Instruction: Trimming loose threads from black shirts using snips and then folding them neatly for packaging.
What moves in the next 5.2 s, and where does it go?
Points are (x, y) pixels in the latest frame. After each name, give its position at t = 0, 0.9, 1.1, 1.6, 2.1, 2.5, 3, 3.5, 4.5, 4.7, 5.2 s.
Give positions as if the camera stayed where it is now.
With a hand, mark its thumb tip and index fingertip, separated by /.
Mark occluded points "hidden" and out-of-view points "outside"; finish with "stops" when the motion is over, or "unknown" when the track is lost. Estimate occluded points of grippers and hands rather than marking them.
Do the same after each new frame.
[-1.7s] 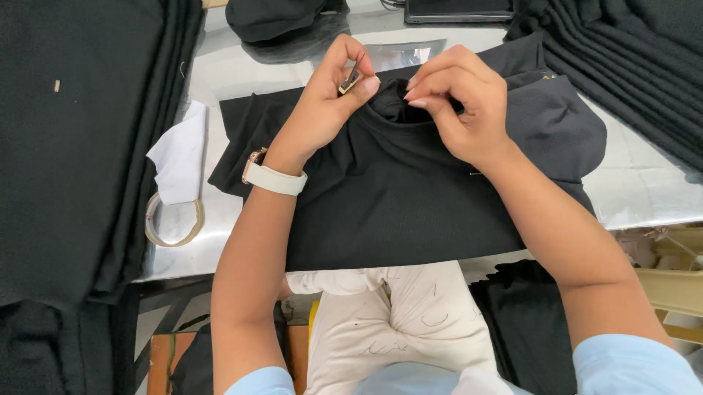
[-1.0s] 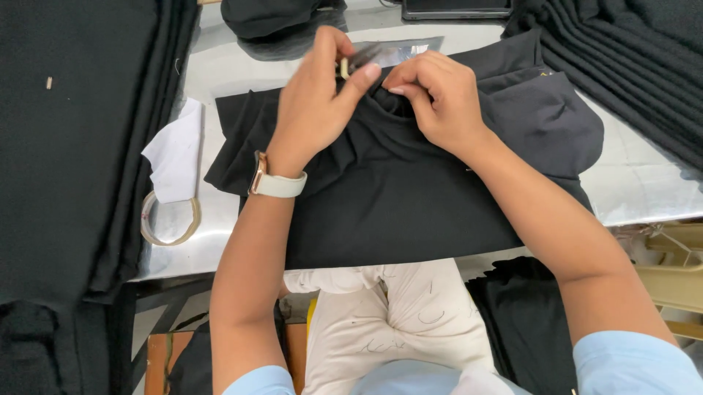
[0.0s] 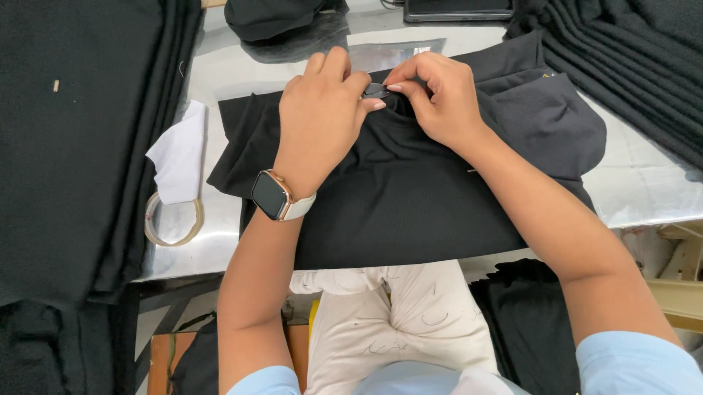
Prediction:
metal thread snips: (367, 91) (359, 85) (359, 90) (356, 89) (352, 87) (351, 87) (350, 85) (355, 86) (365, 98) (377, 98) (369, 80)
left hand: (382, 100)/(352, 98) (375, 92)/(362, 87) (376, 99)/(361, 90) (374, 99)/(359, 90) (370, 102)/(353, 88) (370, 101)/(352, 88) (363, 98)/(346, 86) (376, 100)/(355, 81) (376, 103)/(377, 92) (380, 96)/(376, 98) (372, 78)/(349, 83)
right hand: (396, 77)/(393, 85) (407, 85)/(401, 85) (402, 109)/(398, 91) (394, 108)/(400, 96) (424, 74)/(424, 85) (394, 102)/(397, 94) (412, 80)/(416, 80) (387, 112)/(396, 104) stops

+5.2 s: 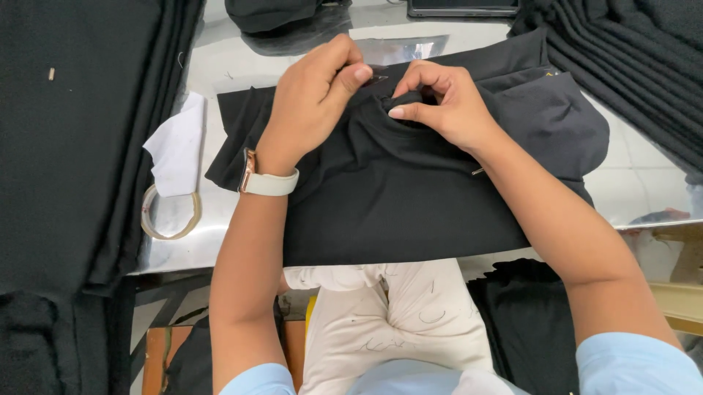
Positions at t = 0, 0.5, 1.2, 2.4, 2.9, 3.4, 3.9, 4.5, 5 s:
black T-shirt: (409, 176) (400, 167) (404, 167) (403, 167) (400, 176) (401, 174) (400, 175) (412, 183) (421, 212)
metal thread snips: (371, 76) (288, 43) (304, 54) (303, 56) (333, 68) (339, 72) (388, 81) (369, 135) (424, 132)
left hand: (374, 74)/(351, 79) (306, 63)/(285, 56) (309, 76)/(295, 63) (311, 76)/(306, 61) (342, 86)/(339, 74) (344, 87)/(341, 77) (418, 88)/(388, 61) (405, 127)/(388, 134) (445, 127)/(436, 130)
right hand: (390, 108)/(397, 101) (457, 79)/(451, 64) (482, 66)/(467, 47) (483, 55)/(477, 25) (386, 90)/(383, 80) (405, 65)/(409, 73) (462, 71)/(444, 55) (480, 204)/(472, 180) (498, 229)/(485, 191)

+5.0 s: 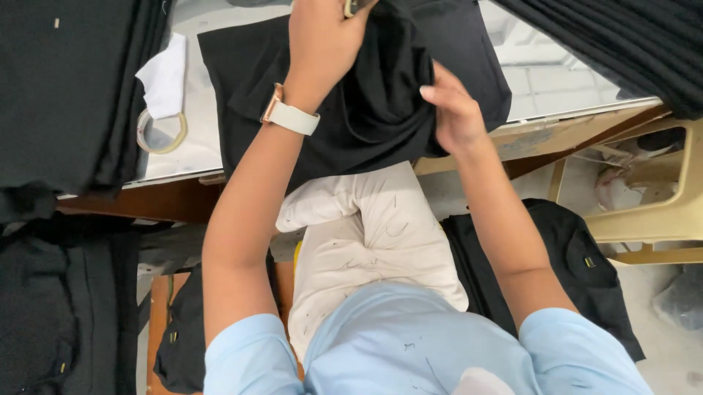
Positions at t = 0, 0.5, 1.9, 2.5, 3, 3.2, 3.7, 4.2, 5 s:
black T-shirt: (368, 99) (382, 87) (364, 83) (373, 92) (394, 53) (397, 71) (375, 67) (352, 79) (342, 78)
metal thread snips: (351, 7) (346, 53) (282, 53) (297, 69) (390, 22) (419, 7) (452, 51) (304, 45) (287, 55)
left hand: (368, 2)/(359, 2) (352, 70)/(342, 51) (303, 41)/(285, 65) (250, 63)/(263, 66) outside (399, 6)/outside (448, 50)/(449, 19) (319, 33)/(319, 14) (304, 40)/(308, 44)
right hand: (423, 94)/(412, 67) (511, 9)/(543, 6) (378, 100)/(363, 85) (465, 94)/(463, 79) unknown

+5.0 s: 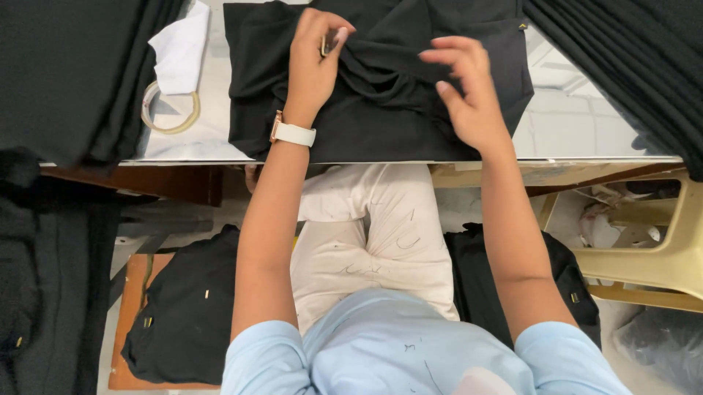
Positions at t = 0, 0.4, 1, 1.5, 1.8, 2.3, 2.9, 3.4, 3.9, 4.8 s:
black T-shirt: (382, 79) (388, 82) (384, 72) (379, 77) (373, 78) (401, 67) (402, 78) (389, 76) (414, 75) (414, 85)
metal thread snips: (327, 44) (353, 72) (359, 61) (312, 41) (328, 49) outside outside hidden hidden hidden
left hand: (350, 31)/(352, 36) (384, 71)/(370, 82) (383, 52)/(376, 70) (353, 50)/(344, 22) (334, 51)/(331, 52) outside (221, 1)/outside outside outside/(379, 1) (371, 21)/(383, 25)
right hand: (439, 80)/(424, 56) (419, 47)/(418, 63) (402, 80)/(406, 63) (375, 117)/(374, 91) (416, 118)/(380, 120) (502, 24)/(522, 2) (309, 26)/(313, 15) (315, 11)/outside (444, 109)/(437, 112) (408, 153)/(407, 153)

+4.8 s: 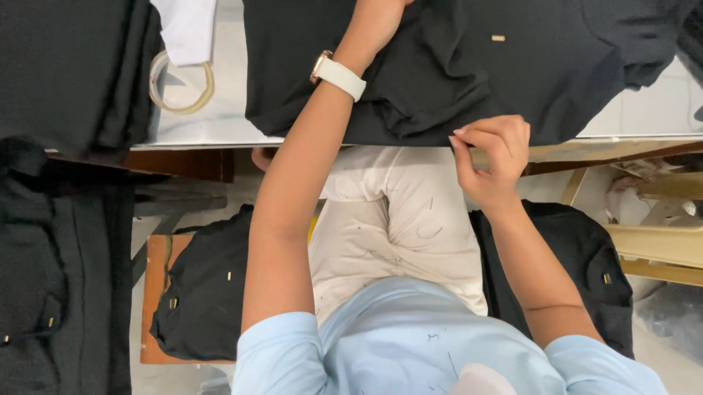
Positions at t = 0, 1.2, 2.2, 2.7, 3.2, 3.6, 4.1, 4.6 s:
black T-shirt: (461, 55) (454, 60) (450, 47) outside (455, 20) (447, 50) (432, 65) (429, 80)
metal thread snips: hidden (270, 97) (283, 59) outside outside (258, 102) (195, 64) (274, 93)
left hand: outside (282, 76)/(295, 77) (294, 67)/(273, 67) outside outside (283, 88)/(291, 89) (201, 68)/(188, 61) (273, 95)/(271, 84)
right hand: (451, 135)/(449, 136) (450, 71)/(464, 69) (620, 45)/(627, 22) unknown

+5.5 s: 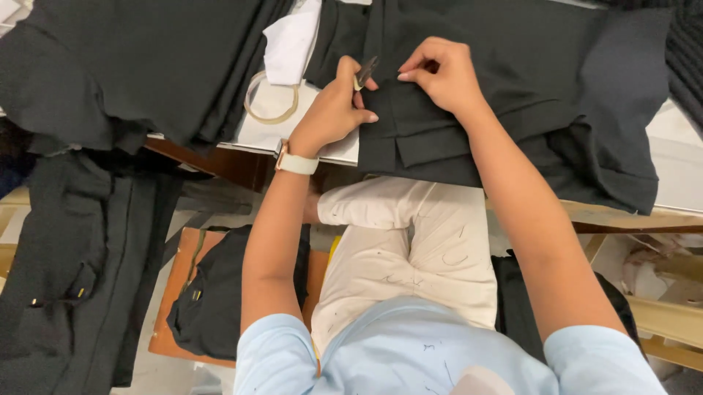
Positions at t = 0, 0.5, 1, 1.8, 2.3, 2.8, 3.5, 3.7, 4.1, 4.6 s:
black T-shirt: (511, 93) (509, 109) (514, 116) (507, 117) (511, 113) (519, 92) (509, 88) (505, 88) (520, 97) (505, 94)
metal thread snips: (362, 77) (389, 138) (352, 119) (355, 108) (388, 120) (375, 116) (380, 109) (385, 108) (369, 94) (407, 83)
left hand: (372, 114)/(360, 86) (404, 172)/(384, 131) (369, 114)/(359, 115) (369, 108)/(359, 107) (391, 127)/(369, 122) (383, 127)/(368, 116) (382, 119)/(369, 113) (383, 116)/(370, 113) (379, 112)/(364, 96) (409, 99)/(399, 89)
right hand: (402, 68)/(408, 67) (440, 124)/(443, 131) (442, 84)/(447, 100) (413, 107)/(407, 114) (412, 105)/(408, 114) (390, 123)/(389, 122) (412, 98)/(402, 101) (418, 95)/(407, 101) (459, 115)/(458, 125) (457, 144)/(475, 122)

